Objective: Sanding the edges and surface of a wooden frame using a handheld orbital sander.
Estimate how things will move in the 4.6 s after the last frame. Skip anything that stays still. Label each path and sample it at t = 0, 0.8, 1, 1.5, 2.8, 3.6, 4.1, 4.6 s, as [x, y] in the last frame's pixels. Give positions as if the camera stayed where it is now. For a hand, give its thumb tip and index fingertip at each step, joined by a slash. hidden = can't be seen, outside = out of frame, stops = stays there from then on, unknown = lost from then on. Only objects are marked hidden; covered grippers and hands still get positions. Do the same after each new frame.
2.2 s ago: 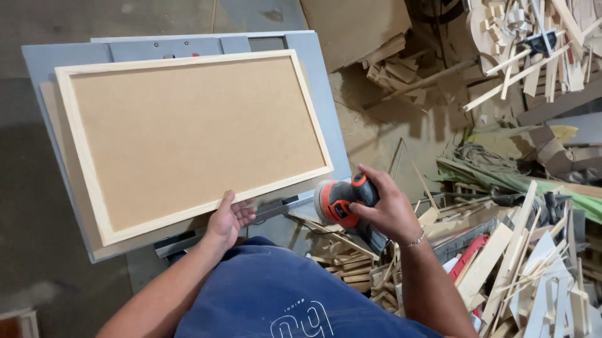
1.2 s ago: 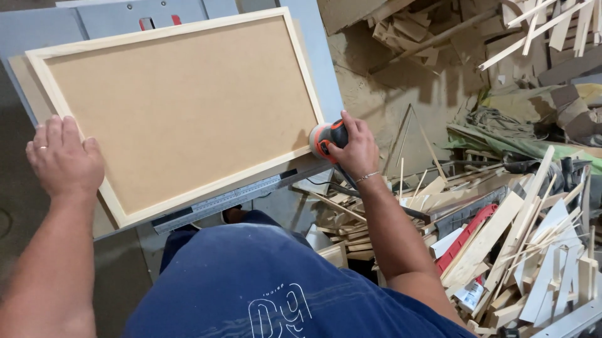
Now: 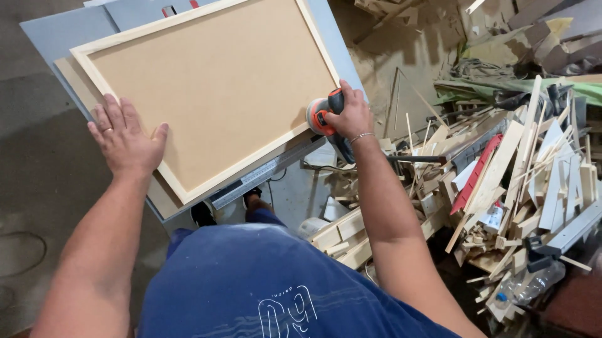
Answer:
orange and black orbital sander: [325, 115] [328, 113] [327, 110] [291, 133] [177, 204] [245, 157] [296, 129] [278, 140]
wooden frame with MDF panel: [213, 89] [211, 91] [210, 92] [211, 91] [213, 92] [208, 96] [209, 102] [206, 97]
left hand: [164, 126]/[121, 100] [160, 138]/[120, 101] [148, 160]/[119, 105] [148, 164]/[119, 107] [149, 166]/[118, 110] [156, 166]/[116, 110] stops
right hand: [328, 116]/[342, 81] [334, 113]/[346, 78] [333, 111]/[344, 76] [296, 137]/[303, 99] [180, 218]/[171, 183] [251, 166]/[254, 125] [299, 131]/[313, 94] [283, 145]/[295, 106]

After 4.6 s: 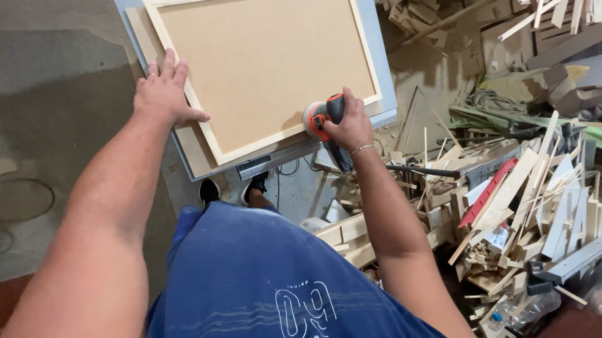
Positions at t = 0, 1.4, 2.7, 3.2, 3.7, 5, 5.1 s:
orange and black orbital sander: [323, 118] [220, 152] [337, 109] [280, 126] [336, 105] [356, 104] [354, 106]
wooden frame with MDF panel: [266, 64] [276, 61] [274, 62] [270, 52] [278, 56] [285, 50] [283, 50]
left hand: [209, 120]/[182, 60] [210, 119]/[185, 63] [211, 116]/[187, 65] [230, 113]/[200, 87] [245, 115]/[205, 85] [245, 111]/[202, 93] [243, 111]/[200, 94]
right hand: [327, 124]/[345, 89] [223, 173]/[219, 126] [337, 114]/[357, 83] [279, 142]/[288, 100] [337, 114]/[350, 77] [353, 115]/[361, 82] [350, 118]/[359, 85]

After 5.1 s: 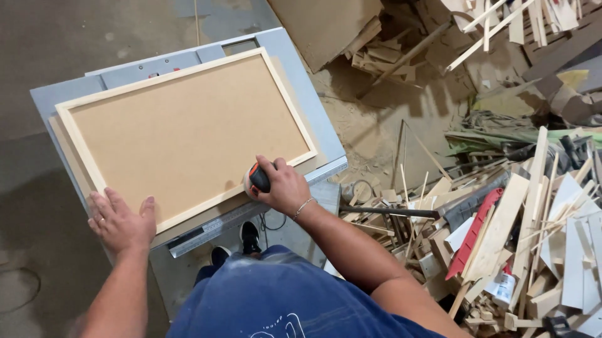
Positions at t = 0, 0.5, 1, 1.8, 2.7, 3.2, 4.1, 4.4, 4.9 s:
orange and black orbital sander: [257, 178] [306, 158] [304, 132] [281, 67] [281, 84] [303, 135] [292, 108] [280, 81] [267, 51]
wooden frame with MDF panel: [191, 134] [188, 140] [189, 142] [195, 133] [193, 141] [191, 148] [189, 149] [193, 146] [197, 149]
left hand: [149, 199]/[104, 190] [146, 200]/[100, 189] [149, 199]/[98, 187] [151, 195]/[102, 181] [153, 202]/[101, 189] [153, 210]/[103, 196] [224, 193]/[191, 167] stops
right hand: [255, 190]/[259, 157] [307, 162]/[321, 130] [305, 135]/[317, 103] [282, 67]/[288, 36] [285, 87]/[287, 55] [308, 140]/[313, 107] [294, 113]/[302, 80] [282, 81]/[289, 49] [267, 45]/[276, 15]

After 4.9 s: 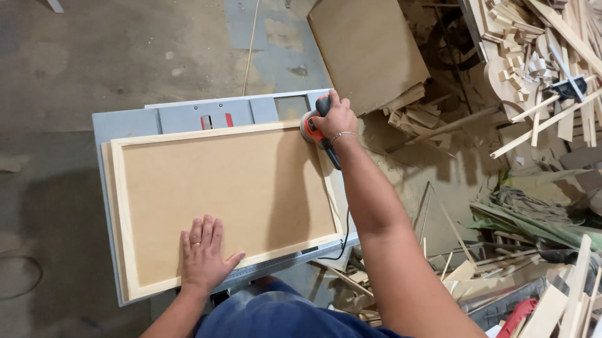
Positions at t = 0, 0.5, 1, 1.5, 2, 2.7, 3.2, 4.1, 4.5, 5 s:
orange and black orbital sander: [315, 122] [277, 122] [249, 122] [299, 119] [314, 134] [328, 186] [337, 228] [273, 268] [269, 269] [334, 251]
wooden frame with MDF panel: [226, 203] [225, 205] [224, 202] [226, 203] [220, 204] [214, 203] [211, 204] stops
right hand: [317, 118]/[331, 92] [277, 120]/[285, 89] [251, 126]/[252, 92] [301, 118]/[309, 90] [318, 137]/[324, 105] [332, 192]/[338, 158] [341, 237]/[349, 203] [272, 281]/[283, 242] [268, 284]/[280, 245] [335, 259]/[352, 226]

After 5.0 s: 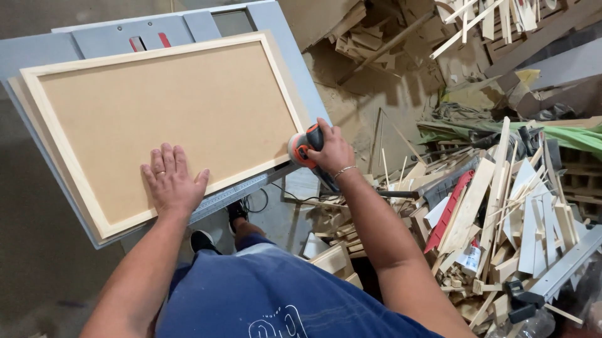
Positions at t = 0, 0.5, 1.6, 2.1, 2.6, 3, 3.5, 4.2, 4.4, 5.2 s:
orange and black orbital sander: [306, 146] [302, 119] [272, 36] [253, 19] [200, 23] [147, 27] [180, 23] [255, 19] [267, 21] [292, 89]
wooden frame with MDF panel: [169, 126] [168, 121] [177, 120] [182, 122] [182, 120] [183, 118] [183, 117] [177, 120] [176, 122] [171, 121]
right hand: [307, 153]/[318, 119] [306, 125]/[312, 90] [276, 38]/[277, 2] [256, 15]/outside [200, 22]/outside [151, 30]/outside [180, 24]/outside [257, 13]/outside [270, 16]/outside [299, 96]/[298, 59]

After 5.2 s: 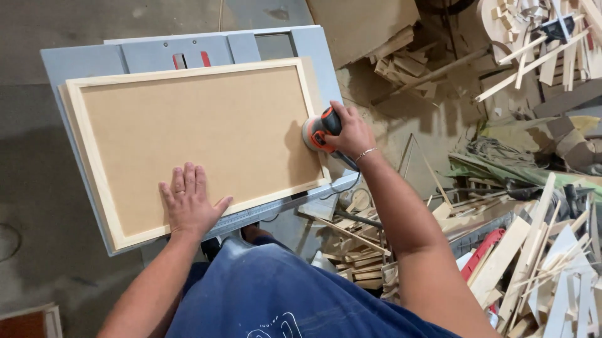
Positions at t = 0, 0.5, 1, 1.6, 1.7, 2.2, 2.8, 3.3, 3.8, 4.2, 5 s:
orange and black orbital sander: [321, 131] [332, 177] [322, 146] [310, 79] [310, 71] [310, 63] [319, 119] [331, 177] [332, 192] [309, 195] [201, 226]
wooden frame with MDF panel: [198, 146] [198, 145] [196, 145] [205, 147] [207, 146] [208, 148] [203, 145] [203, 147] [207, 148] [206, 149] [214, 146]
left hand: [229, 198]/[200, 169] [230, 199]/[200, 169] [232, 200]/[201, 170] [232, 202]/[204, 169] [232, 202]/[204, 168] [234, 202]/[202, 169] [232, 199]/[202, 170] [234, 202]/[204, 172] [158, 201]/[121, 180] [138, 207]/[104, 190] [150, 205]/[117, 189]
right hand: [327, 139]/[332, 102] [337, 189]/[344, 153] [325, 154]/[333, 118] [315, 83]/[322, 46] [315, 73]/[321, 36] [315, 62]/[319, 26] [323, 127]/[329, 89] [336, 189]/[343, 154] [335, 201]/[349, 167] [312, 203]/[323, 167] [202, 243]/[198, 200]

